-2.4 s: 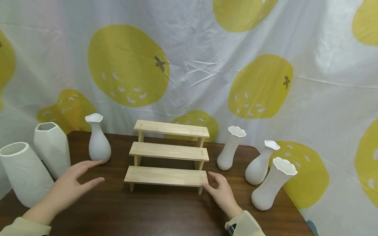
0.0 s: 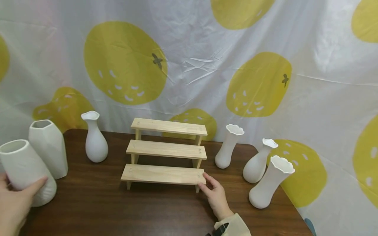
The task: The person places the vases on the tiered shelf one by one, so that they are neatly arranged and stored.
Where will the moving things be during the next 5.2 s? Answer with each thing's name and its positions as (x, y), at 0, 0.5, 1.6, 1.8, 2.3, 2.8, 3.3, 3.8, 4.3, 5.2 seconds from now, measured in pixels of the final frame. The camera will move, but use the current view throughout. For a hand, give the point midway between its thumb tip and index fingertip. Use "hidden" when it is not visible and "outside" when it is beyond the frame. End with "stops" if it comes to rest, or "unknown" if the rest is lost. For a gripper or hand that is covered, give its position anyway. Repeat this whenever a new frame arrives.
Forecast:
white leaf-textured tapered vase: (27, 172) (50, 165) (112, 153) (118, 153) (128, 152) (136, 150) (143, 150) (148, 150) (153, 150) (157, 151)
left hand: (42, 169) (63, 165) (121, 151) (126, 151) (135, 151) (142, 148) (149, 148) (155, 149) (159, 149) (163, 149)

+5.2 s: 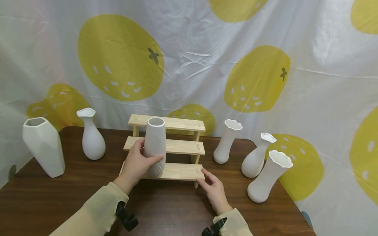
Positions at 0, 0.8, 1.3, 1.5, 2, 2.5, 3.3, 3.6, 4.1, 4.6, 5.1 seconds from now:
left hand: (161, 146) (160, 146) (159, 146) (154, 148) (134, 153) (129, 162) (132, 166) stops
right hand: (201, 170) (201, 170) (201, 170) (202, 170) (201, 170) (201, 170) (201, 170) (201, 170) (205, 168) (218, 156) (228, 141)

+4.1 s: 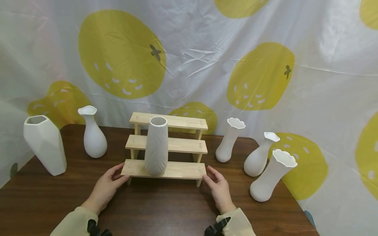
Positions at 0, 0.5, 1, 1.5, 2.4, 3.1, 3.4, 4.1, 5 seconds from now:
white scalloped-rim vase: (229, 140) (229, 140) (229, 140) (229, 140) (230, 140) (230, 142) (230, 143) (229, 146) (229, 151)
right hand: (207, 167) (220, 155) (230, 140) (230, 136) (229, 137) (228, 138) (228, 138) (228, 141) (229, 147)

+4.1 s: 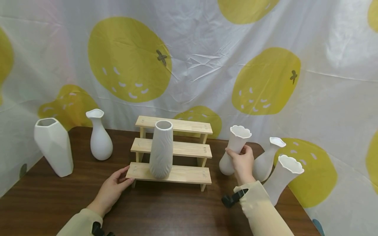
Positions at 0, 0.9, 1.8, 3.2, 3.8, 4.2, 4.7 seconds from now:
white scalloped-rim vase: (234, 150) (234, 156) (229, 153) (206, 153) (197, 152) (193, 151) (190, 150)
right hand: (233, 145) (234, 151) (229, 150) (207, 150) (198, 148) (194, 147) (190, 146)

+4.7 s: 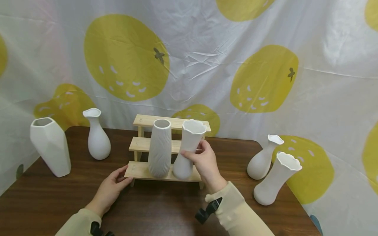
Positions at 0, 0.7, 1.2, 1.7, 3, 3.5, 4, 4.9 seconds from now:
right hand: (189, 145) (187, 146) (187, 145) (186, 146) (200, 151) (222, 157) (254, 158) (278, 167)

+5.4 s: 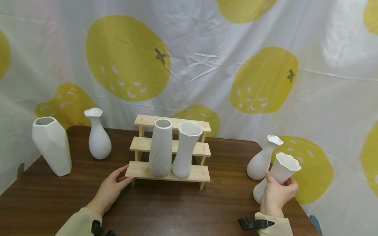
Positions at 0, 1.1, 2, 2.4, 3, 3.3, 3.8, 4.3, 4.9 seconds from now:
white scalloped-rim vase: (276, 178) (270, 172) (249, 150) (238, 143) (224, 134) (218, 130) (207, 125) (200, 122) (199, 121)
right hand: (273, 170) (268, 165) (248, 145) (238, 138) (224, 128) (218, 124) (207, 119) (201, 118) (199, 117)

